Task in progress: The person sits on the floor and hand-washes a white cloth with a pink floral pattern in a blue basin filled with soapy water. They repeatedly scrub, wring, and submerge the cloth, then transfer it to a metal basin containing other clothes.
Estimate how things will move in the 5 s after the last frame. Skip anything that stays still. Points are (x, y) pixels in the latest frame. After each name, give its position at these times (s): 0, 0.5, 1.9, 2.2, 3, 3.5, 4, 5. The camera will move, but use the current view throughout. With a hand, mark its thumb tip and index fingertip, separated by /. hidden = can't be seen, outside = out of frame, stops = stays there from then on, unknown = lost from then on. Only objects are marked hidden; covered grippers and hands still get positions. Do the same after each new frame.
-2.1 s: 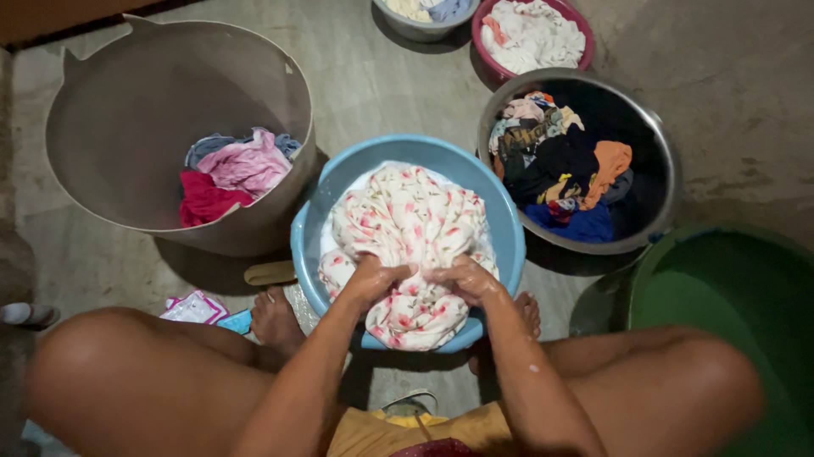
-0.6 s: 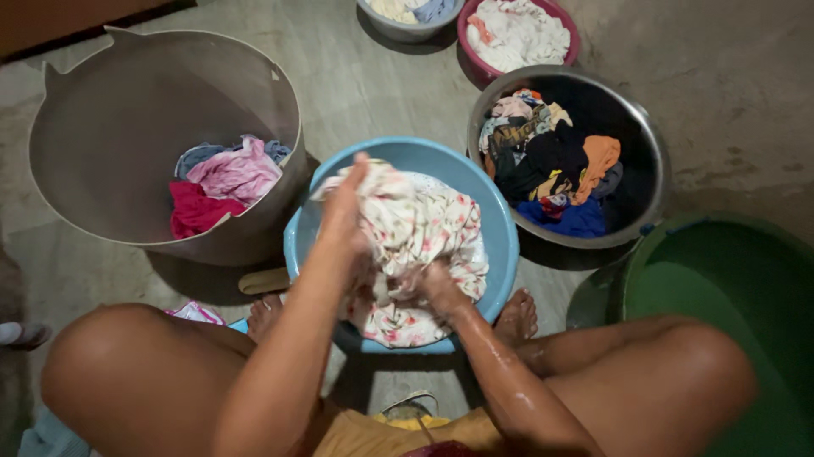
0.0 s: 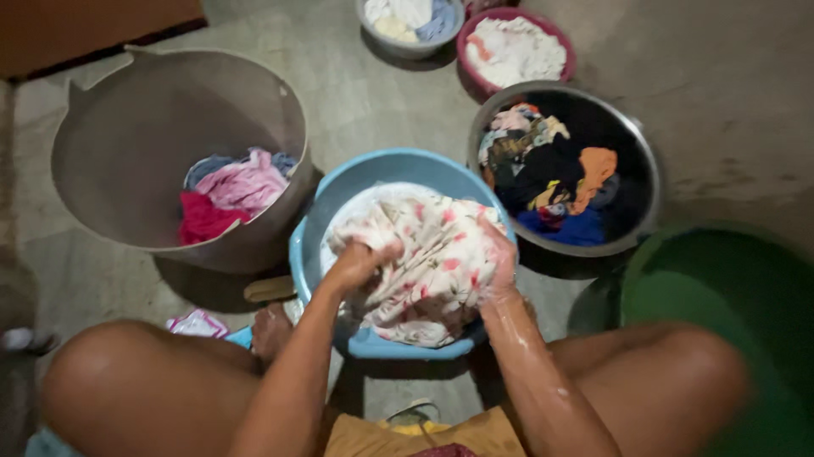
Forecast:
white cloth with pink floral pattern: (420, 264) (419, 270) (420, 260) (414, 250) (419, 258) (416, 263) (404, 248) (404, 248)
left hand: (392, 244)/(389, 252) (376, 244)/(388, 250) (388, 272)/(391, 269) (352, 225)/(368, 221) (467, 313)/(456, 311) (434, 250)/(407, 243) (431, 289)/(430, 274) (445, 285)/(440, 282)
right hand: (479, 223)/(448, 213) (501, 219)/(465, 212) (449, 262)/(438, 257) (478, 215)/(456, 203) (444, 246)/(419, 249) (456, 227)/(425, 231) (458, 237)/(437, 232) (468, 241)/(440, 240)

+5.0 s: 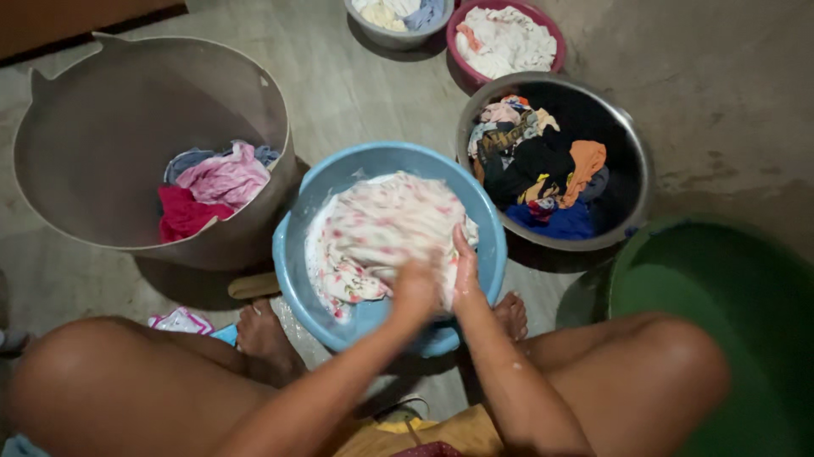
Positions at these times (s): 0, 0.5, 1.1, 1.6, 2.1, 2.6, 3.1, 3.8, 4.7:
left hand: (435, 276)/(431, 273) (361, 203)/(356, 216) (395, 254)/(376, 223) (344, 209)/(355, 206) (429, 251)/(419, 267) (347, 219)/(336, 232) (435, 272)/(422, 238) (463, 300)/(456, 296) (378, 229)/(369, 210)
right hand: (458, 231)/(431, 230) (439, 225)/(410, 226) (458, 229)/(433, 228) (476, 205)/(425, 205) (439, 240)/(409, 243) (473, 224)/(449, 216) (482, 211)/(453, 204) (456, 235)/(418, 238) (470, 219)/(445, 214)

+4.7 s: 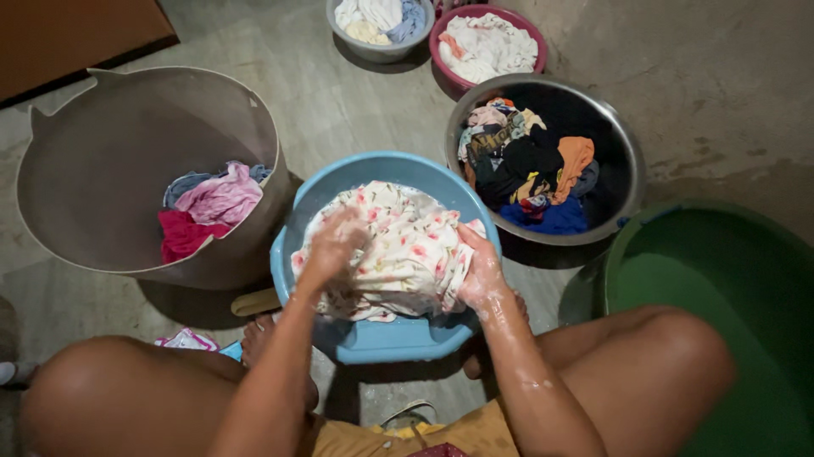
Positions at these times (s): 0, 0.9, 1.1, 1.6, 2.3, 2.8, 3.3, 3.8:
left hand: (370, 240)/(360, 222) (439, 270)/(429, 278) (430, 287)/(421, 286) (406, 262)/(405, 252) (482, 316)/(485, 302) (430, 294)/(424, 293) (394, 268)/(386, 230) (388, 271)/(397, 245)
right hand: (458, 223)/(433, 220) (425, 251)/(400, 259) (425, 256)/(400, 263) (456, 220)/(424, 223) (436, 239)/(406, 248) (423, 260)/(401, 272) (481, 208)/(446, 208) (508, 197)/(440, 200)

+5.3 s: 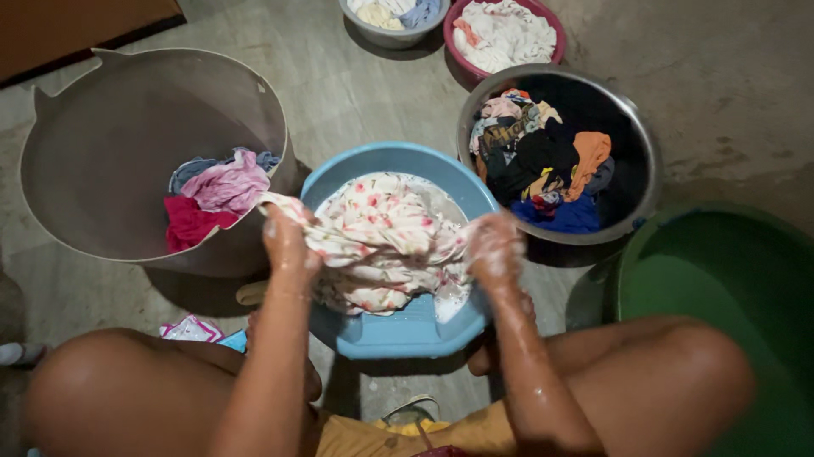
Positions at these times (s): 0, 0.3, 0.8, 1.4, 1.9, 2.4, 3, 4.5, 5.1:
white cloth with pink floral pattern: (384, 241) (394, 237) (393, 238) (387, 245) (389, 237) (364, 208) (394, 237) (397, 196) (391, 247)
left hand: (269, 197)/(293, 202) (325, 199)/(355, 193) (353, 239)/(358, 217) (458, 299)/(459, 266) (348, 188)/(374, 184) (244, 135)/(292, 141) (417, 273)/(397, 272) (295, 186)/(321, 174) (428, 276)/(396, 196)
right hand: (457, 242)/(463, 238) (398, 282)/(405, 256) (438, 231)/(423, 224) (486, 208)/(474, 225) (414, 260)/(429, 210) (442, 236)/(440, 216) (448, 216)/(449, 181) (482, 168)/(500, 134) (417, 238)/(441, 194)

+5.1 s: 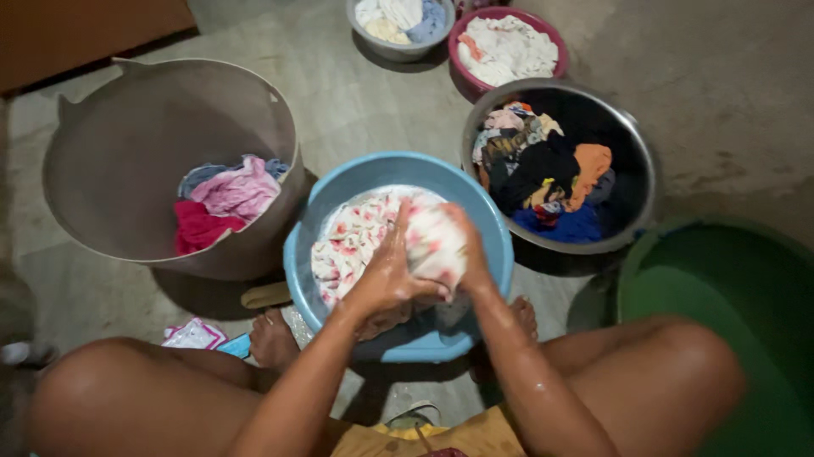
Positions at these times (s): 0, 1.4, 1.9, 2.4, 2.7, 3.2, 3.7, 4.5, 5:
white cloth with pink floral pattern: (392, 256) (373, 216) (400, 268) (403, 251) (418, 247) (425, 238) (405, 250) (395, 159) (438, 184)
left hand: (429, 286)/(397, 207) (292, 201)/(317, 181) (382, 301)/(349, 284) (373, 246)/(368, 209) (401, 235)/(404, 218) (408, 225)/(399, 185) (403, 231)/(409, 203) (261, 126)/(306, 93) (410, 270)/(362, 210)
right hand: (418, 248)/(442, 205) (452, 191)/(439, 180) (457, 247)/(469, 231) (442, 282)/(467, 224) (415, 272)/(442, 193) (463, 184)/(451, 167) (411, 267)/(445, 206) (466, 162)/(460, 144) (484, 139)/(466, 124)

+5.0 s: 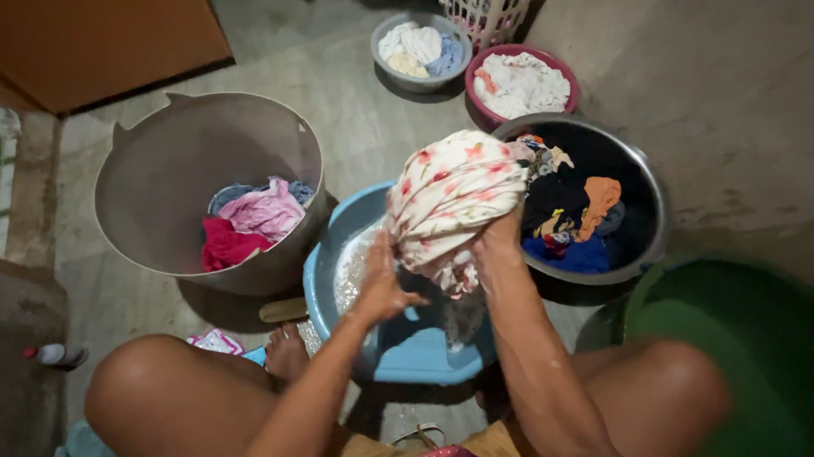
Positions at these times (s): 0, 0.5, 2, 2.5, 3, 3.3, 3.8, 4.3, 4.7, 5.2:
white cloth with pink floral pattern: (452, 206) (406, 224) (432, 260) (422, 260) (399, 283) (400, 305) (402, 300) (402, 301) (398, 302) (402, 292)
left hand: (422, 286)/(378, 227) (442, 263)/(403, 222) (424, 273)/(406, 251) (419, 270)/(407, 249) (393, 282)/(392, 268) (394, 292)/(395, 280) (414, 286)/(417, 275) (416, 284)/(419, 274) (412, 285)/(418, 275) (393, 280)/(400, 270)
right hand: (497, 166)/(481, 151) (456, 174)/(423, 161) (493, 211)/(466, 191) (482, 213)/(455, 195) (453, 269)/(432, 272) (433, 290)/(413, 299) (442, 284)/(422, 297) (441, 284)/(421, 298) (436, 285)/(420, 295) (449, 278)/(443, 280)

